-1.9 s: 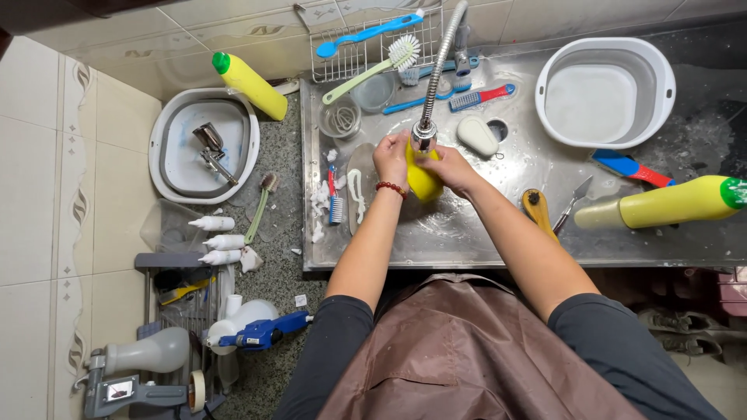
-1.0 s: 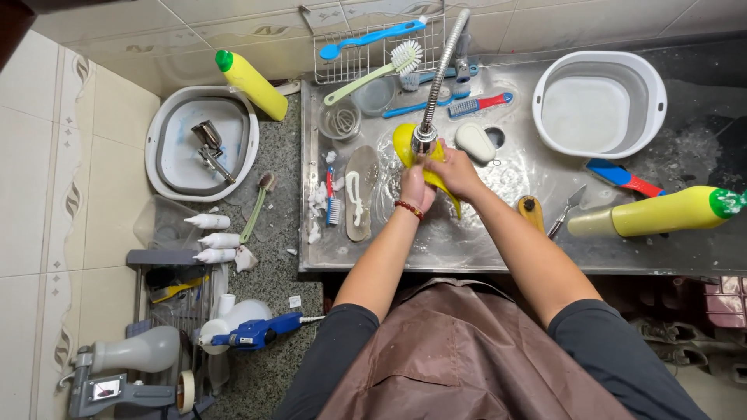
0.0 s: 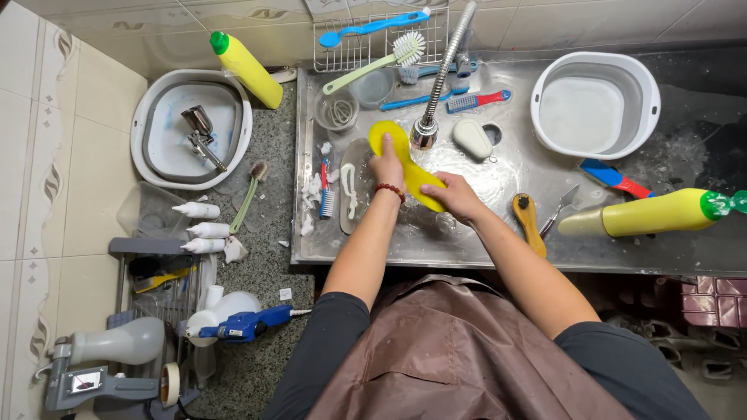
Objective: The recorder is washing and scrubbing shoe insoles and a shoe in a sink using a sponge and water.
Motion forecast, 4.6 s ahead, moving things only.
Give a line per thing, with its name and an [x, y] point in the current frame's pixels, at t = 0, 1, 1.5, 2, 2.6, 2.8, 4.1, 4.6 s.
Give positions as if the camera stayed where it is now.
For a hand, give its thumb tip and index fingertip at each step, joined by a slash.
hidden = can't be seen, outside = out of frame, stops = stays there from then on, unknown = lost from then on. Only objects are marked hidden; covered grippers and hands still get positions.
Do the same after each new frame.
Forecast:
yellow and grey insole: [409, 168] [429, 171] [443, 181] [439, 184] [445, 177] [429, 185] [446, 199] [440, 192]
left hand: [391, 134]/[397, 140] [409, 144]/[420, 138] [398, 135]/[406, 140] [407, 139]/[406, 151] [401, 144]/[396, 149] [389, 134]/[382, 145] [381, 165]/[419, 168] [409, 183]/[427, 170]
right hand: [423, 184]/[423, 188] [444, 168]/[438, 182] [478, 188]/[473, 185] [471, 172]/[467, 175] [488, 157]/[491, 152] [463, 151]/[466, 130] [474, 193]/[468, 175] [453, 189]/[467, 173]

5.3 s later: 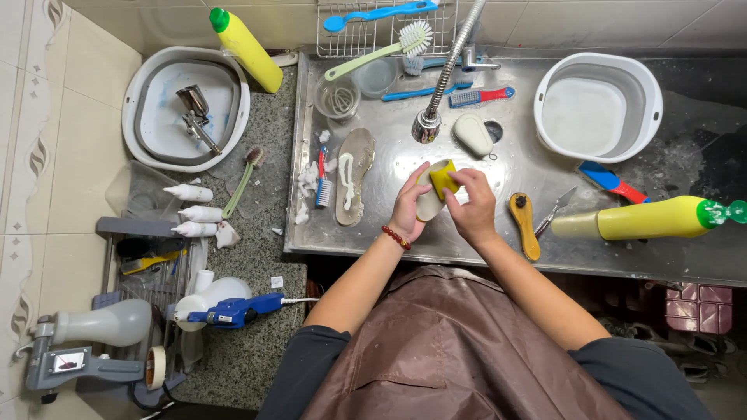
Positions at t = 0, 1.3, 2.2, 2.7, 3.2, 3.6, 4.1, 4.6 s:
yellow and grey insole: [438, 184] [465, 171] [486, 128] [497, 79] [459, 160] [457, 177] [451, 182] [468, 175]
flexible chrome faucet spout: [427, 125] [427, 125] [427, 125] [455, 126] [457, 135] [456, 143] stops
left hand: [424, 183]/[430, 162] [394, 158]/[419, 163] [407, 139]/[394, 122] [458, 146]/[443, 128] [457, 156]/[449, 128] [441, 161]/[458, 158] [438, 160]/[451, 162] [451, 168]/[462, 170]
right hand: [446, 191]/[445, 176] [452, 176]/[449, 157] [467, 122]/[476, 120] [485, 74]/[504, 48] [438, 165]/[450, 145] [443, 179]/[467, 147] [440, 192]/[455, 158] [472, 160]/[471, 163]

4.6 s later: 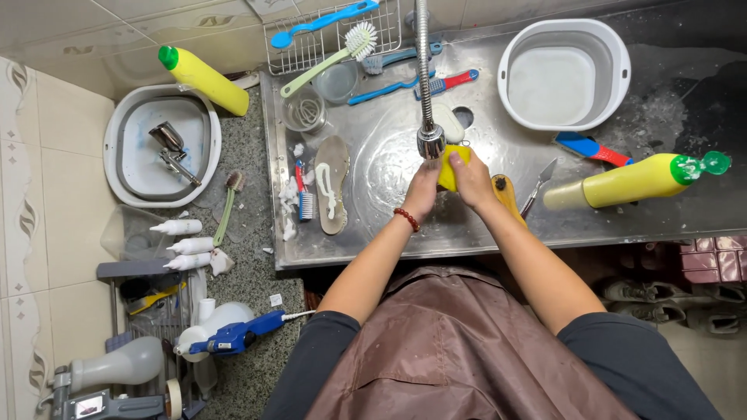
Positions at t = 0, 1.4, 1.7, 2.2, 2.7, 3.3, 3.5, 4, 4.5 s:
yellow and grey insole: [452, 167] [469, 163] [486, 161] [427, 177] [430, 180] [421, 184] [424, 184] [440, 188] [430, 194]
left hand: [434, 163]/[447, 162] [431, 178]/[447, 177] [428, 169]/[439, 168] [380, 174]/[407, 162] [422, 177]/[423, 161] [415, 185]/[414, 167] [418, 182]/[414, 164] [414, 201]/[423, 176] [417, 204]/[417, 174]
right hand: [452, 152]/[453, 154] [503, 147]/[505, 150] [529, 141]/[522, 143] [456, 174]/[455, 161] [454, 153]/[447, 143] [438, 102]/[444, 66] [434, 165]/[426, 162] [448, 179]/[468, 168] [437, 201]/[444, 188]

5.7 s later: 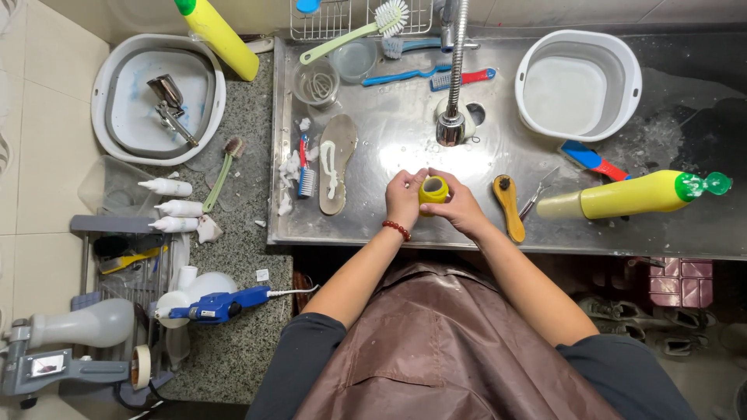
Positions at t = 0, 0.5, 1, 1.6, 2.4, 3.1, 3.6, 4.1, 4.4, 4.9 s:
yellow and grey insole: [434, 190] [483, 158] [504, 116] [502, 120] [537, 112] [374, 209] [379, 225] [411, 190] [426, 174] [386, 228]
left hand: [422, 171]/[415, 189] [399, 166]/[403, 173] [396, 169]/[400, 176] [390, 181]/[396, 187] [392, 183]/[395, 187] [348, 201]/[362, 193] [372, 225]/[382, 206] [350, 281]/[382, 244] [249, 377]/[235, 374] outside
right hand: [423, 207]/[429, 172] [463, 158]/[468, 149] [482, 114]/[486, 125] [486, 108]/[486, 103] [511, 107]/[509, 106] [442, 247]/[417, 229] [375, 258]/[367, 218] [447, 150]/[428, 137] [460, 175]/[434, 163] [412, 230]/[386, 215]

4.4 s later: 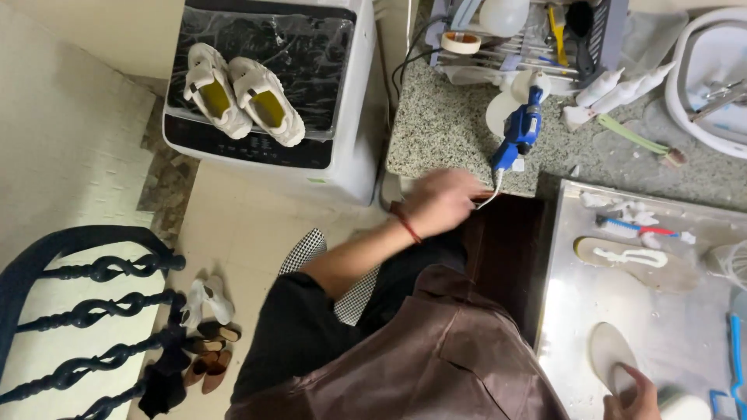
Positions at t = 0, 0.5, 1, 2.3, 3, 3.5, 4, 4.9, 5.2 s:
yellow and grey insole: [614, 359] [577, 327] [583, 333] outside outside outside outside outside outside
beige mesh sneaker: [267, 102] [245, 110] [427, 143] outside outside outside outside [687, 369] [668, 380]
left hand: [466, 198]/[477, 189] [240, 126]/[241, 131] [395, 177]/[389, 169] outside/[682, 388] outside/[685, 391] outside/[710, 390] outside/[741, 377] [650, 332]/[660, 348] [637, 333]/[641, 354]
right hand: [613, 401]/[631, 374] [578, 361]/[594, 330] [564, 334]/[604, 303] outside outside outside outside outside outside

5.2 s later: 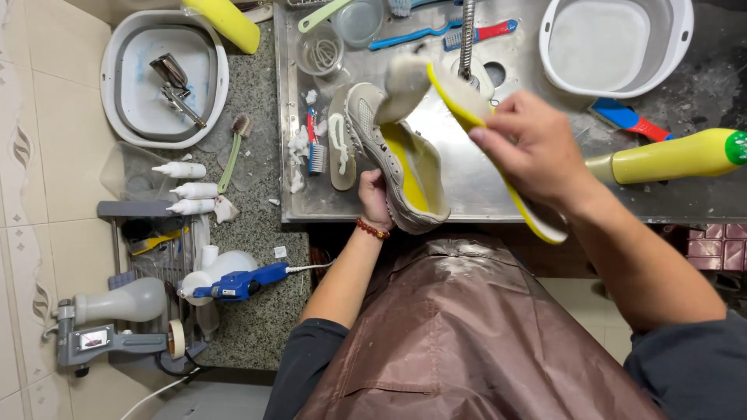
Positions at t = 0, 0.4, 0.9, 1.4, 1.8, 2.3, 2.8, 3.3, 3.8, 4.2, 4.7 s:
yellow and grey insole: [493, 149] [473, 223] [425, 216] [432, 205] [419, 204] [397, 151] hidden hidden hidden [384, 183] [388, 172]
beige mesh sneaker: [397, 154] [389, 153] [390, 151] [389, 153] [384, 159] [388, 155] [386, 154] [391, 159] [396, 165] [367, 159] [369, 155]
left hand: [374, 171]/[396, 158] [366, 172]/[392, 158] [377, 190]/[413, 183] [380, 177]/[409, 164] [369, 178]/[400, 161] [369, 167]/[401, 167] [385, 183]/[400, 172] [378, 186]/[398, 177] [371, 185]/[390, 164] [349, 191]/[381, 182] [355, 201]/[376, 184]
right hand: [474, 147]/[475, 138] [447, 217]/[443, 206] [401, 187]/[395, 175] [405, 176]/[398, 158] [393, 167]/[388, 144] [411, 202]/[397, 171] [411, 199]/[408, 186] [400, 198]/[396, 181] [399, 200]/[387, 178] [403, 221]/[400, 211] [392, 204]/[401, 196]

